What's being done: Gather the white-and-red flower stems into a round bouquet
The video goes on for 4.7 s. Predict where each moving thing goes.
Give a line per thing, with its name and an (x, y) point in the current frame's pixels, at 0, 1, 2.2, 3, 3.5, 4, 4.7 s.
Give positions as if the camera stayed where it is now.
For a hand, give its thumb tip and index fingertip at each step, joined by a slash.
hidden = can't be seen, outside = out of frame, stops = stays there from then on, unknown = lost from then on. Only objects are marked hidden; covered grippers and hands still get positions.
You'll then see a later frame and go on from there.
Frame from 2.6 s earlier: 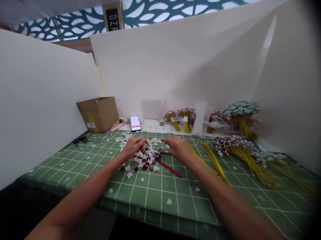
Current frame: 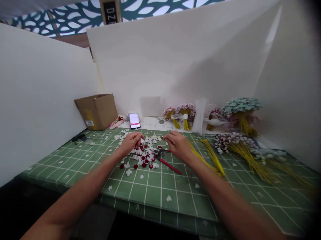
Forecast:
left hand: (143, 135)/(144, 140) (145, 137)/(147, 142) (142, 134)/(143, 132) (140, 135)/(145, 133) (144, 139)/(142, 143) (140, 134)/(139, 137) (142, 136)/(140, 138)

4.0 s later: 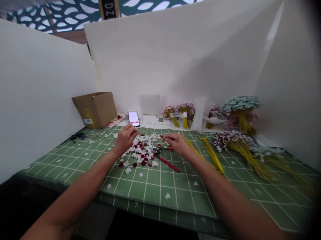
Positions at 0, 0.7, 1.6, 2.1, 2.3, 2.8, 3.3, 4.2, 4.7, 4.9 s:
left hand: (139, 132)/(138, 135) (141, 134)/(139, 137) (143, 138)/(140, 141) (144, 139)/(141, 142) (141, 136)/(138, 139) (144, 139)/(141, 142) (139, 134)/(139, 136) (142, 137)/(139, 140) (143, 137)/(140, 141) (138, 133)/(137, 137)
right hand: (165, 138)/(162, 142) (168, 136)/(166, 140) (168, 133)/(170, 138) (169, 133)/(172, 137) (167, 134)/(168, 138) (170, 132)/(172, 137) (167, 136)/(170, 141) (170, 132)/(171, 135) (170, 133)/(173, 137) (168, 133)/(169, 140)

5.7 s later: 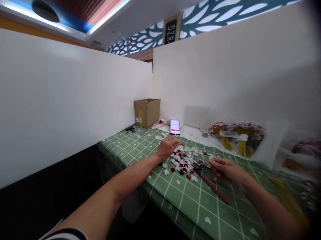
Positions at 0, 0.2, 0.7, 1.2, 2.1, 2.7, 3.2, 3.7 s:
left hand: (180, 143)/(180, 146) (182, 147)/(180, 150) (182, 146)/(180, 149) (182, 144)/(181, 147) (185, 150)/(182, 153) (184, 148)/(181, 151) (181, 143)/(180, 145) (181, 143)/(177, 145)
right hand: (208, 159)/(211, 166) (217, 156)/(216, 160) (211, 157)/(215, 164) (212, 157)/(211, 166) (217, 157)/(214, 161) (213, 158)/(211, 163) (209, 160)/(205, 166) (212, 157)/(206, 161)

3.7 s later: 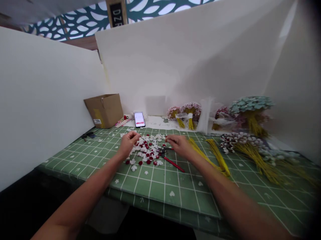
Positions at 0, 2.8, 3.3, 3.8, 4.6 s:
thin yellow wire stem with white-and-red flower: (153, 137) (135, 135) (136, 136) (143, 182) (154, 186)
left hand: (141, 136)/(139, 139) (132, 130)/(130, 134) (133, 131)/(132, 130) (138, 150)/(137, 147) (140, 158)/(140, 160)

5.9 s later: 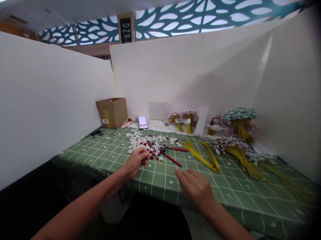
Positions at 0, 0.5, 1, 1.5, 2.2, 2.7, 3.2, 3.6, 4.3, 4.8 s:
thin yellow wire stem with white-and-red flower: (162, 163) (160, 167) (159, 173) (160, 173) (161, 174) (158, 174) (156, 172) (163, 179) (158, 193) (183, 179)
left hand: (151, 152)/(147, 156) (149, 148)/(150, 152) (152, 152)/(152, 155) (155, 156)/(153, 160) (155, 155)/(153, 159) (154, 155)/(152, 157) (151, 152)/(149, 155) (160, 162)/(162, 166) (166, 170)/(165, 174) (174, 187)/(170, 196)
right hand: (181, 176)/(174, 173) (170, 178)/(169, 184) (165, 184)/(164, 192) (165, 187)/(165, 195) (167, 190)/(163, 191) (165, 191)/(162, 195) (165, 192)/(162, 196) (164, 190)/(161, 194) (156, 208)/(154, 212) (199, 166)/(191, 171)

